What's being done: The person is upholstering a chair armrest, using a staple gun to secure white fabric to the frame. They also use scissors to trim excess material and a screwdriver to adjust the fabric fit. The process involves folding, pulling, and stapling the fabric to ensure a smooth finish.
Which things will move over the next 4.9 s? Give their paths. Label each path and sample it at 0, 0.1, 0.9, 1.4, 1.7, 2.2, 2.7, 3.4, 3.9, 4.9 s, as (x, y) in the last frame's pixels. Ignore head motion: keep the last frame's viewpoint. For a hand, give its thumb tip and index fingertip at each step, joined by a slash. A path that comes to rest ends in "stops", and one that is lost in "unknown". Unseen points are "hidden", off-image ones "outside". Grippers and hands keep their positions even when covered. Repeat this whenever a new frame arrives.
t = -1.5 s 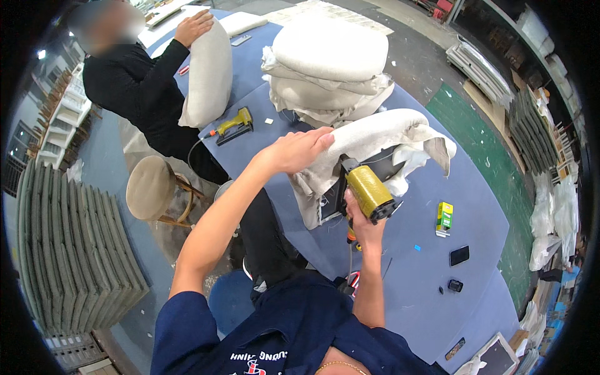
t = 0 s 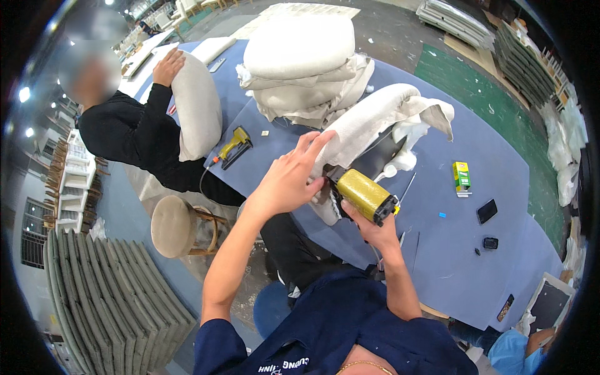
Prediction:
white fabric-covered chair armrest panel: (375, 141) (372, 141) (369, 139) (368, 140) (367, 142) (385, 161) (398, 152) (384, 161) (369, 162) (400, 159)
yellow pneumatic staple gun: (361, 195) (371, 199) (357, 199) (357, 204) (355, 202) (426, 236) (423, 260) stops
yellow and blue screwdriver: (398, 205) (398, 205) (398, 205) (398, 205) (398, 205) (398, 205) (428, 174) (467, 124) (466, 94) (545, 132)
left hand: (321, 178)/(332, 133) (320, 164)/(326, 138) (311, 151)/(318, 139) (311, 151)/(319, 137) (310, 151)/(317, 137) (357, 226)/(360, 188) (386, 195)/(376, 181) (397, 171)/(380, 133) (396, 162)/(366, 118) (414, 171)/(385, 119)
right hand: (342, 206)/(345, 196) (347, 209)/(352, 199) (335, 210)/(339, 199) (338, 215)/(342, 203) (337, 215)/(342, 202) (421, 246)/(428, 237) (387, 225)/(396, 217) (491, 119)/(485, 107) (494, 81)/(480, 68) (543, 121)/(535, 103)

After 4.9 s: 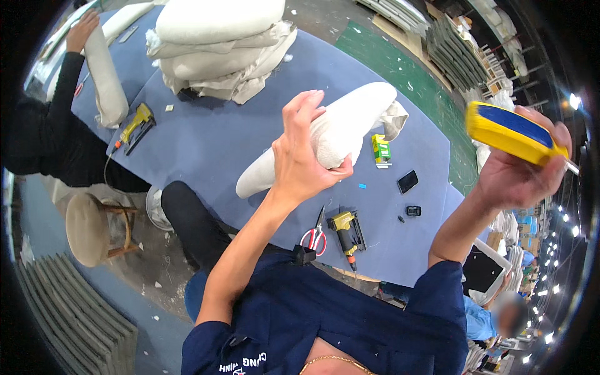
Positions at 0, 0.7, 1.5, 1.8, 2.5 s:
white fabric-covered chair armrest panel: (333, 136) (315, 118) (332, 116) (295, 149) (295, 148)
yellow and blue screwdriver: (518, 135) (325, 212) (359, 188) (359, 188) hidden
red and white scissors: (315, 235) (315, 235) (308, 233) (325, 231) (379, 201)
left hand: (346, 148)/(320, 91) (274, 151)/(252, 121) (297, 113)/(307, 95) (312, 160)/(315, 149) (296, 157)/(273, 169)
right hand: (512, 122)/(505, 103) (327, 200)/(325, 203) (303, 236)/(312, 238) (323, 231)/(326, 233) (391, 200)/(367, 201)

